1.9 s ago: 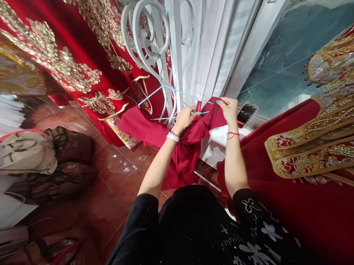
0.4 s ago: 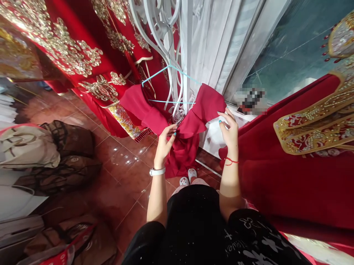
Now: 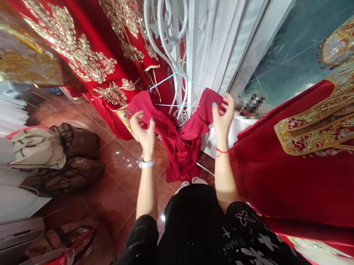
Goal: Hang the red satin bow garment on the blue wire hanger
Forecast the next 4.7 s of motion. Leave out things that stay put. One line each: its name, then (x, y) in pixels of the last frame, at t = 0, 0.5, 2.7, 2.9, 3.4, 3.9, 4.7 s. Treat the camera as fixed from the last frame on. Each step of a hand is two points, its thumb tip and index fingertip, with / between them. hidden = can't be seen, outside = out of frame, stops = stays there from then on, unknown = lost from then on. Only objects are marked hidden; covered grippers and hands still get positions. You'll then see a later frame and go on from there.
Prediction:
red satin bow garment: (180, 140) (185, 137) (185, 131) (186, 144) (188, 151) (190, 153) (185, 159)
blue wire hanger: (177, 90) (178, 89) (190, 79) (190, 79) (190, 79) (190, 79) (193, 98)
left hand: (152, 119)/(144, 112) (148, 105)/(148, 94) (129, 111)/(129, 102) (145, 130)/(148, 125) (154, 139)/(156, 136) (154, 138)/(155, 135) (159, 149)/(157, 144)
right hand: (215, 107)/(221, 94) (213, 92)/(209, 85) (221, 88)/(214, 92) (217, 112)/(214, 115) (215, 129)/(214, 130) unknown

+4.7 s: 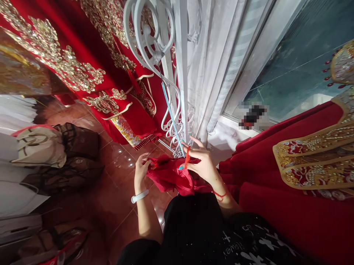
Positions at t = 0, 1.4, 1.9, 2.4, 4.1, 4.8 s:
red satin bow garment: (174, 175) (183, 158) (178, 154) (182, 152) (176, 158) (180, 154)
blue wire hanger: (174, 121) (170, 107) (172, 106) (169, 102) (171, 107) (172, 106)
left hand: (151, 160)/(149, 154) (130, 152)/(129, 148) (113, 109)/(111, 111) (136, 126)/(130, 109) (133, 124)/(124, 121) (149, 134)/(142, 124)
right hand: (180, 161)/(176, 149) (207, 112)/(210, 117) (204, 101)/(214, 105) (205, 97)/(210, 97) (152, 129)/(149, 130) (154, 130)/(151, 130)

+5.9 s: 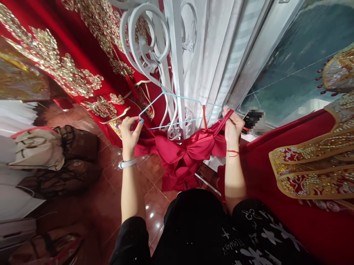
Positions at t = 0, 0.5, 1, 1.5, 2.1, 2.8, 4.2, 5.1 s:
red satin bow garment: (181, 153) (182, 150) (177, 153) (172, 153) (177, 150) (182, 145) (175, 155) (175, 155)
left hand: (143, 122)/(141, 120) (144, 123)/(142, 121) (139, 140)/(133, 132) (132, 132)/(129, 127) (150, 123)/(148, 113) (197, 116)/(199, 117) (136, 126)/(133, 112) (138, 127)/(129, 113)
right hand: (223, 117)/(224, 112) (203, 108)/(204, 104) (161, 124)/(151, 118) (143, 128)/(142, 127) (212, 123)/(204, 119) (210, 107)/(206, 110) (200, 105)/(197, 101) (199, 110)/(198, 105)

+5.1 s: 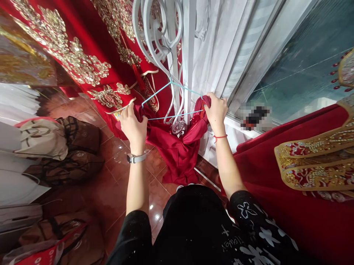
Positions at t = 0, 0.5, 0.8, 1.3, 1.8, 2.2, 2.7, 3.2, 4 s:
red satin bow garment: (179, 147) (179, 147) (179, 145) (181, 153) (188, 156) (189, 154) (188, 154) (185, 158) (190, 156)
blue wire hanger: (173, 99) (172, 100) (171, 100) (171, 100) (203, 89) (206, 109) (194, 101) (198, 100) (171, 106)
left hand: (143, 117)/(135, 103) (141, 118)/(135, 106) (129, 116)/(131, 108) (141, 130)/(139, 125) (169, 119)/(167, 120) (166, 121)/(166, 123) (156, 119)/(154, 123) (161, 121)/(148, 111) (138, 141)/(125, 135)
right hand: (205, 103)/(204, 98) (208, 98)/(205, 97) (216, 95)/(212, 88) (214, 128)/(213, 127) (216, 128)/(214, 127) (215, 133)/(212, 131) (217, 133)/(216, 135) unknown

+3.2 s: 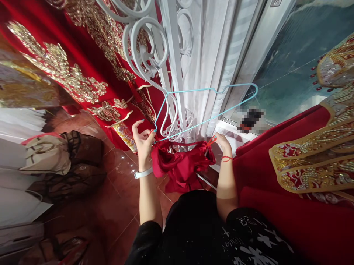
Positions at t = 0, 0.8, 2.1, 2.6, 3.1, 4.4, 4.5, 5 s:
red satin bow garment: (181, 166) (187, 164) (161, 182) (175, 168) (170, 162) (179, 157) (181, 155) (188, 152)
blue wire hanger: (191, 109) (166, 116) (171, 120) (167, 106) (175, 109) stops
left hand: (156, 131)/(144, 122) (136, 152)/(123, 147) (117, 173)/(94, 174) (124, 162)/(102, 161) (122, 131)/(97, 122) (145, 122)/(148, 122) (145, 122)/(148, 122) (148, 121)/(150, 122)

